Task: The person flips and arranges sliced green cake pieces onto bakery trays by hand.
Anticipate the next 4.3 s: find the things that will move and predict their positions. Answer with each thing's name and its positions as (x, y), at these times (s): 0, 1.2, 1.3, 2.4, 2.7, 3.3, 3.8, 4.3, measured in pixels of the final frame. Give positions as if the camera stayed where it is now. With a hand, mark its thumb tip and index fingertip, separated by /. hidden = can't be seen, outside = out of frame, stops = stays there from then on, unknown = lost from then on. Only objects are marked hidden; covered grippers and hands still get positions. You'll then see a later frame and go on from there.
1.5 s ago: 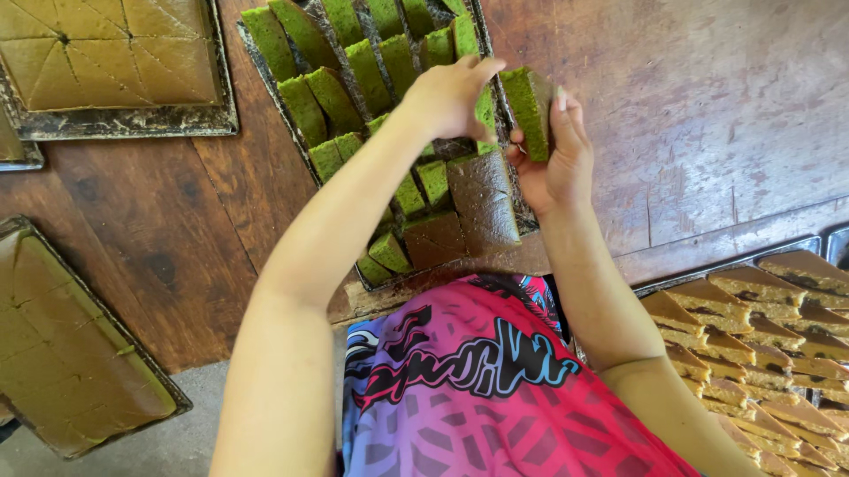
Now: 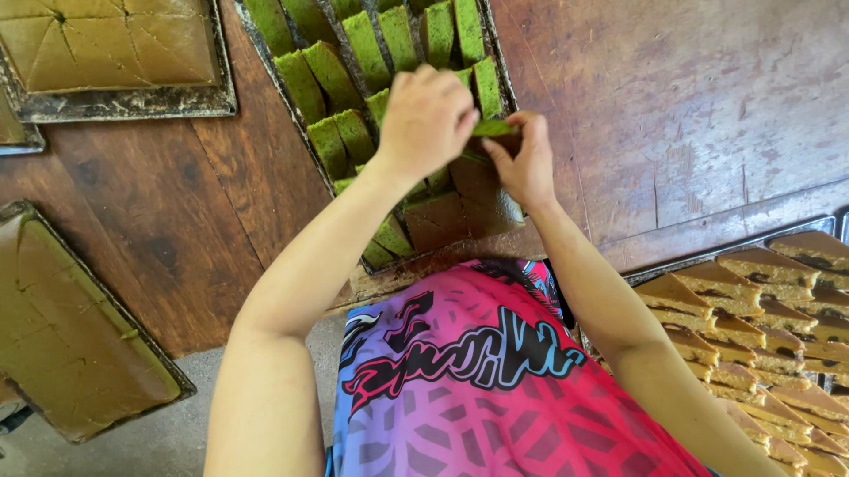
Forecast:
green cake wedge: (492, 130) (534, 147) (516, 144) (465, 131) (470, 138) stops
green cake wedge: hidden hidden hidden (483, 187) (485, 177) (543, 181) (550, 193) (491, 215)
left hand: (473, 121)/(461, 111) (495, 157)/(505, 85) (501, 165)/(510, 99) (464, 147)/(452, 108) (456, 137)/(452, 108) (517, 202)/(510, 186) (514, 198)/(506, 130) (483, 201)/(480, 173)
right hand: (490, 144)/(516, 121) (562, 137)/(549, 130) (545, 133)/(529, 129) (487, 184)/(504, 173) (487, 175)/(511, 152) (564, 147)/(580, 135) (559, 150)/(544, 146) (491, 177)/(525, 145)

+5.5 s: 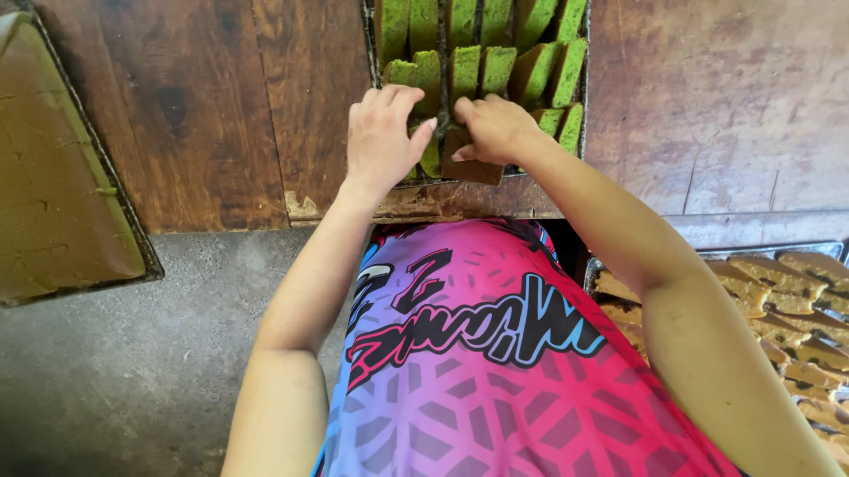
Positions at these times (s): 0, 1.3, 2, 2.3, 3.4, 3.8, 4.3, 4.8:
metal tray of green cake wedges: (478, 60) (478, 60) (478, 60) (478, 60) (478, 60) (478, 60) outside outside
green cake wedge: (480, 162) (504, 146) (504, 129) stops
green cake wedge: (458, 154) (472, 148) (475, 128) stops
left hand: (433, 124)/(421, 94) (473, 139)/(480, 118) (424, 192)/(411, 189) (415, 200)/(416, 198) (403, 175)/(419, 191) (401, 180)/(408, 194) (392, 168)/(404, 176) (414, 3)/(411, 20)
right hand: (460, 162)/(470, 121) (511, 140)/(506, 118) (489, 196)/(485, 193) (469, 199)/(475, 191) (400, 213)/(412, 208) (465, 183)/(459, 182) (501, 166)/(487, 168) (534, 15)/(519, 21)

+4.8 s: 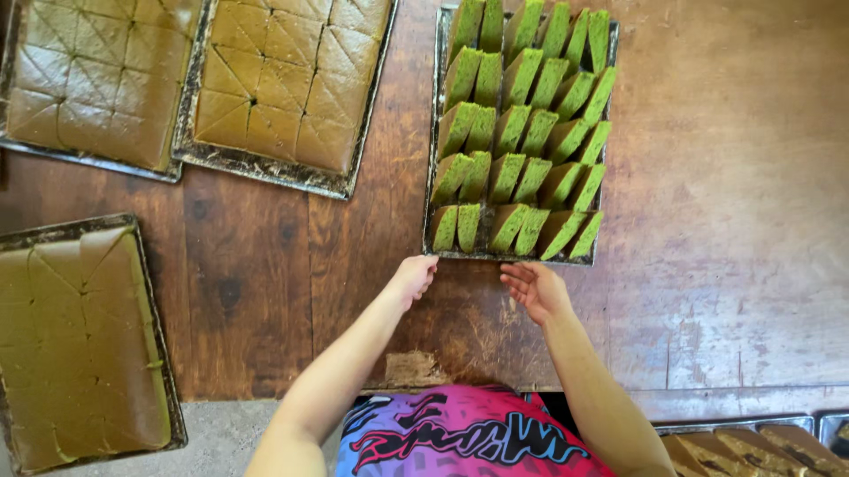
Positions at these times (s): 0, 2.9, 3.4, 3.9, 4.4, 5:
metal tray of green cake wedges: (521, 138) (516, 64) (509, 87) (513, 46) (540, 88) (540, 88)
right hand: (527, 264)/(516, 265) (553, 202)/(572, 194) (553, 224)/(578, 210) (557, 185)/(572, 171) (529, 150)/(546, 137) (530, 162)/(549, 143)

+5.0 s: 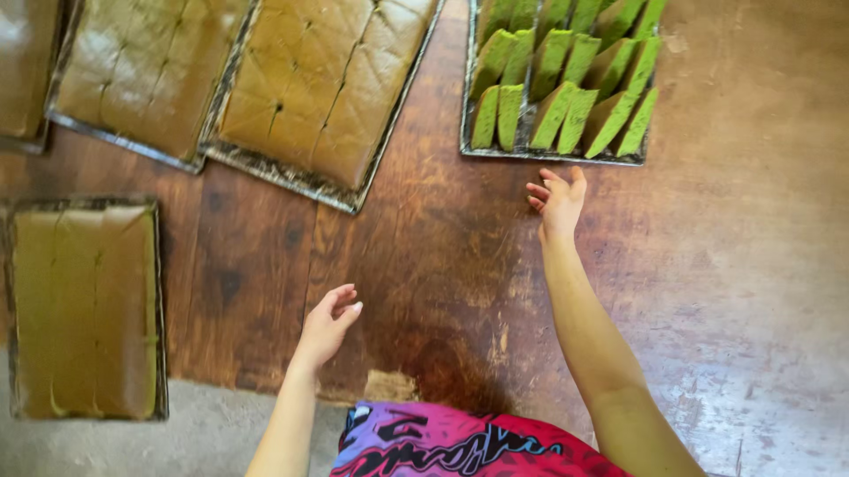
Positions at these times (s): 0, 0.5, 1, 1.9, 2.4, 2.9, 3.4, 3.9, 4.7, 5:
metal tray of brown-topped sliced cake: (322, 77) (322, 77) (362, 81) (370, 168) (372, 176) (373, 195) (371, 233) (343, 210) stops
green cake wedge: hidden hidden hidden hidden hidden hidden (309, 147) (304, 143) (292, 141) (289, 139)
green cake wedge: hidden hidden hidden hidden hidden hidden (330, 134) (315, 124) (324, 119) (321, 129)
left hand: (358, 308)/(350, 288) (287, 269)/(268, 241) (250, 146)/(255, 152) (320, 312)/(331, 321) (276, 284)/(275, 273) (285, 312)/(276, 297) (268, 294)/(265, 281) (291, 156)/(293, 136) (287, 140)/(276, 136) (277, 145)/(276, 150)
right hand: (550, 182)/(574, 166) (430, 285)/(430, 270) (355, 308)/(359, 295) (458, 335)/(463, 325) (454, 278)/(466, 269) (464, 303)/(467, 289) (449, 315)/(462, 297) (299, 136)/(303, 113) (315, 106)/(319, 94) (314, 118)/(318, 105)

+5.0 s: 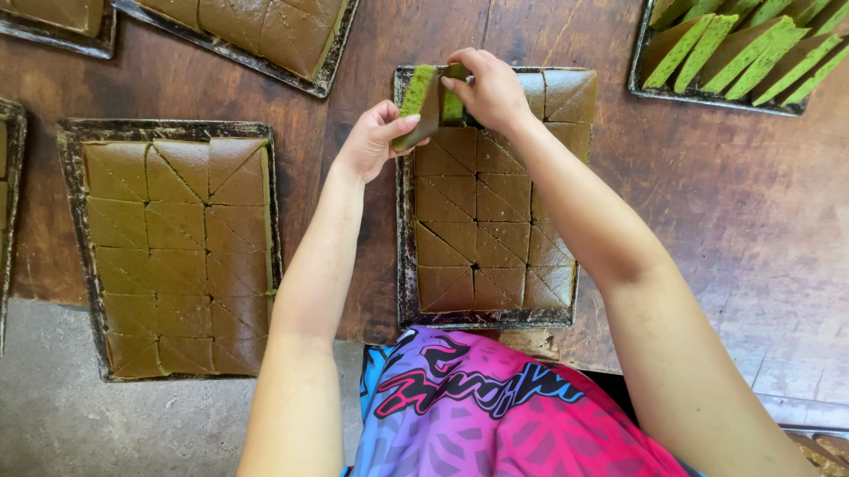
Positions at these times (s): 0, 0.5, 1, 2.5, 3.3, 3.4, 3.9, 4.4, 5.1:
green cake wedge: (418, 106) (427, 76) stops
green cake wedge: (431, 159) (431, 159) (431, 159) (422, 144) (426, 134) stops
green cake wedge: hidden hidden hidden (446, 208) (461, 177) (458, 172) (455, 187) stops
green cake wedge: hidden hidden hidden hidden (444, 205) (444, 201) (413, 180) (407, 180) (431, 191)
left hand: (410, 115)/(401, 117) (432, 96)/(418, 56) (423, 97)/(422, 85) (434, 157)/(422, 130) (439, 226)/(431, 189) (435, 222)/(431, 190) (416, 204)/(402, 176) (427, 192)/(407, 163) (432, 204)/(424, 170)
right hand: (449, 82)/(454, 64) (420, 153)/(443, 136) (456, 143)/(444, 119) (422, 208)/(435, 179) (467, 192)/(468, 161) (466, 188)/(466, 160) (463, 189)/(460, 156) (425, 251)/(435, 222) (463, 245)/(464, 218)

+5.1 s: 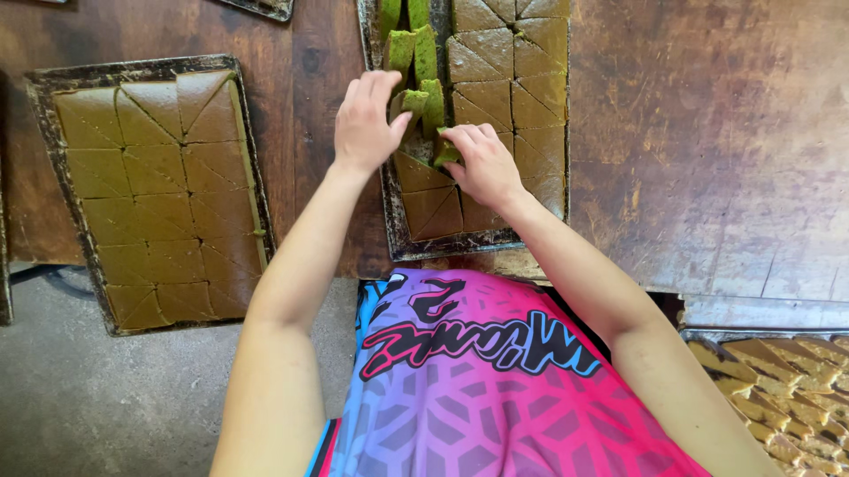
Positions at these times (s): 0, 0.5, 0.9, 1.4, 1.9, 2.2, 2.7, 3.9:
green cake wedge: (415, 174) (419, 184) (403, 162) (418, 156) (409, 152) stops
green cake wedge: (423, 205) (423, 205) (423, 205) (418, 224) (426, 207) (493, 165) (469, 176) (428, 203)
green cake wedge: (444, 223) (444, 223) (444, 223) (444, 223) (444, 223) (447, 206) (416, 216) (404, 207)
left hand: (410, 122)/(397, 84) (406, 207)/(406, 182) (413, 178)/(398, 152) (427, 171)/(420, 145) (393, 209)/(380, 198) (445, 248)/(425, 220) (405, 225)/(415, 210) (392, 197)/(384, 145)
right hand: (448, 165)/(445, 134) (449, 158)/(446, 134) (451, 159)/(446, 136) (430, 237)/(419, 204) (442, 235)/(433, 208) (494, 193)/(505, 167) (476, 199)/(490, 162) (447, 186)/(444, 155)

